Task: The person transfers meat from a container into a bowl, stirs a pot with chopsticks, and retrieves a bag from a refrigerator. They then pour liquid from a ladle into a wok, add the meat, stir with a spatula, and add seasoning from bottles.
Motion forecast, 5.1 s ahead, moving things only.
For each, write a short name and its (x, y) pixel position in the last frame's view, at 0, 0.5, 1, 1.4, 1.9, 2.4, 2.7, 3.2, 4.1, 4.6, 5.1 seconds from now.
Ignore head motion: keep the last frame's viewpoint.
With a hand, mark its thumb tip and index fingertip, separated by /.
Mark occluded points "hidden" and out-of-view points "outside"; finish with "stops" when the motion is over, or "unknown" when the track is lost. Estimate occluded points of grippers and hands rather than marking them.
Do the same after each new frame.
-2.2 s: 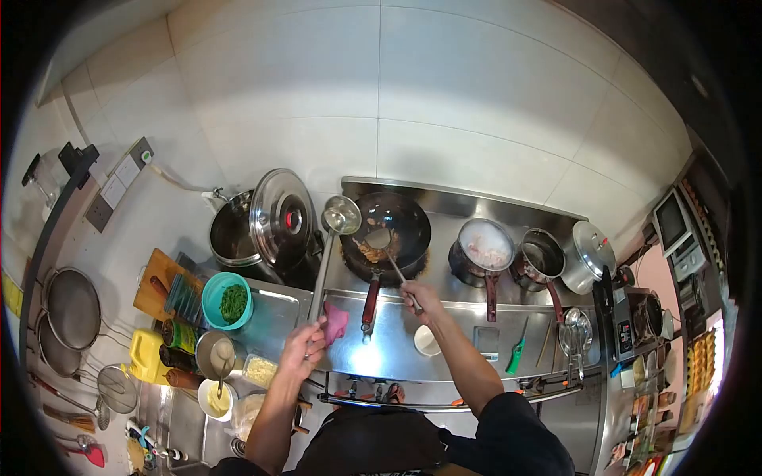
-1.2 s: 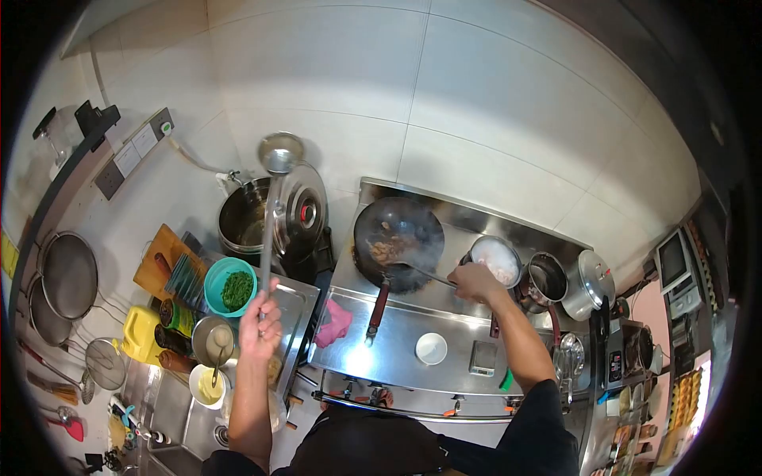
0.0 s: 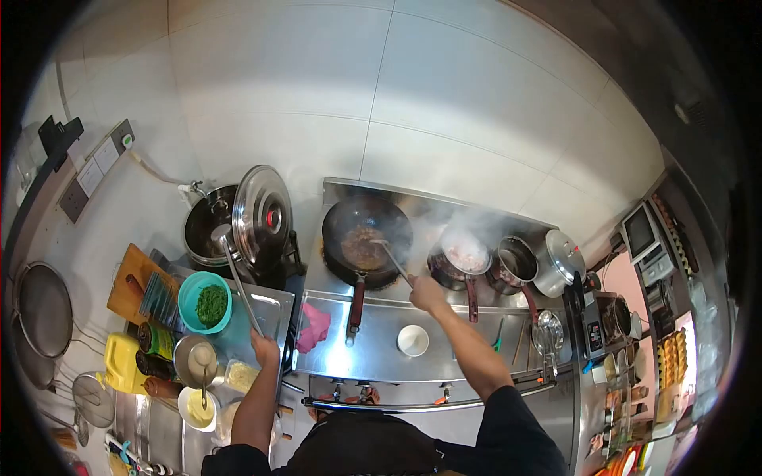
long-handled steel ladle: (233, 271) (233, 271) (238, 288) stops
metal wok spatula: (394, 259) (392, 281) (467, 282) (503, 284) (500, 279) (497, 263) (501, 266) (503, 263) (489, 263) (487, 262) (495, 263)
orange gas valve lever: hidden hidden (415, 405) (415, 405) (415, 405) (415, 405) (424, 406) (436, 402) (440, 399) stops
left hand: (266, 336)/(251, 327) (266, 348)/(252, 330) (294, 378)/(276, 360) (343, 396)/(326, 380) (365, 389)/(354, 373) (394, 387)/(391, 379) (439, 400)/(434, 400) (441, 402)/(438, 402) (440, 403)/(438, 401) (441, 404)/(438, 403) (440, 398)/(438, 398)
right hand: (417, 293)/(410, 280) (412, 312)/(405, 295) (470, 309)/(468, 298) (521, 312)/(515, 303) (515, 306)/(511, 299) (515, 283)/(515, 282) (525, 285)/(521, 281) (535, 281)/(526, 269) (514, 284)/(515, 273) (516, 281)/(511, 270) (526, 276)/(518, 266)

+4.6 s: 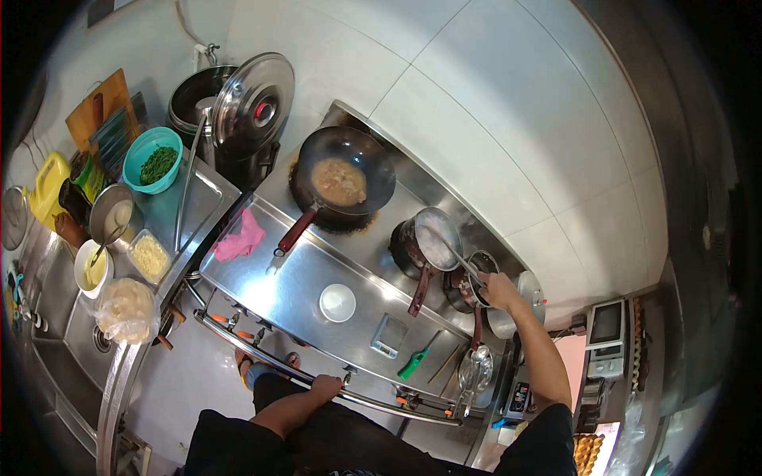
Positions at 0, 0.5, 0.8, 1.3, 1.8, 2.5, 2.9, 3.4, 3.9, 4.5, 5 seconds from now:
metal wok spatula: (458, 257) (467, 262) (463, 261) (471, 275) (485, 264) (481, 280) (481, 276) (490, 268) (471, 265) stops
left hand: (337, 387)/(335, 385) (338, 380)/(337, 380) (336, 382)/(336, 378) (323, 379)/(329, 369) (305, 374)/(305, 363) (278, 376)/(277, 366) (272, 374)/(270, 365) (260, 372)/(259, 363) (251, 372)/(249, 363) (247, 377)/(244, 369) (239, 386)/(237, 376)
right hand: (480, 293)/(480, 279) (495, 293)/(490, 279) (486, 291)/(482, 280) (493, 305)/(489, 298) (503, 296)/(498, 291) (492, 310)/(491, 309) (494, 307)/(491, 305) (506, 302)/(503, 298) (481, 295)/(478, 292) (475, 301)/(471, 298) (480, 299)/(477, 296)

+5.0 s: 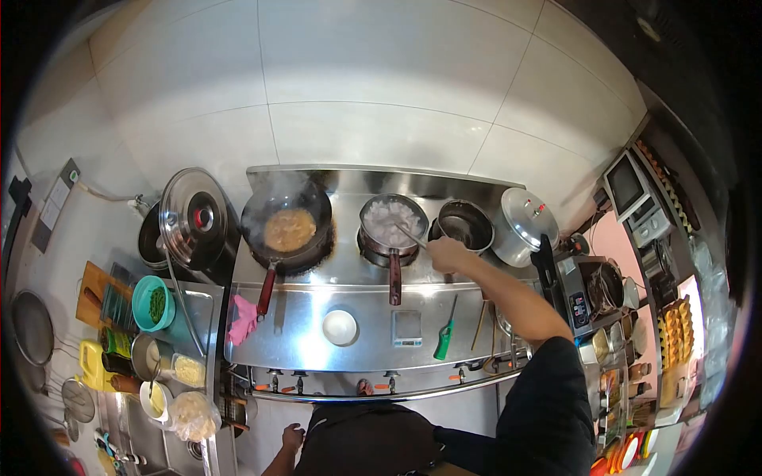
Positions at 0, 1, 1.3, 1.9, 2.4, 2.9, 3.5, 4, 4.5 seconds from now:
metal wok spatula: (412, 237) (436, 239) (429, 241) (437, 253) (421, 233) (437, 237) (427, 249) (420, 238) (440, 250)
right hand: (440, 258)/(439, 256) (474, 245)/(472, 244) (460, 256)/(458, 254) (461, 272)/(456, 267) (447, 255)/(443, 251) (472, 256)/(469, 254) (450, 268)/(447, 264) (441, 263)/(439, 258) (476, 270)/(471, 266)

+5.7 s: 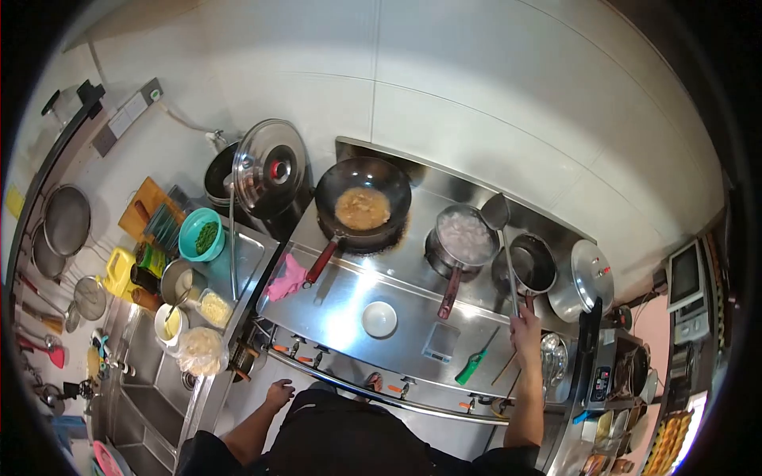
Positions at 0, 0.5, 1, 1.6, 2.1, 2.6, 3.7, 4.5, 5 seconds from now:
metal wok spatula: (507, 252) (375, 204) (316, 201) (326, 195) (347, 169) (345, 217) (222, 259) hidden hidden
wooden cutting board: (146, 209) (146, 209) (146, 209) (146, 209) (146, 209) (146, 209) (146, 209) (89, 221) (112, 402)
left hand: (293, 390)/(292, 383) (273, 403)/(273, 398) (253, 403)/(253, 399) (254, 386)/(256, 381) (255, 402)/(254, 396) (252, 405)/(252, 398) (177, 380)/(175, 375) (132, 387)/(127, 383) (104, 425)/(99, 421)
right hand: (512, 317)/(514, 307) (434, 216)/(440, 217) (378, 210)/(384, 213) (383, 199)/(391, 203) (391, 182)/(393, 180) (400, 263)/(398, 250) (142, 250)/(145, 248) (74, 210)/(70, 209) (90, 401)/(87, 410)

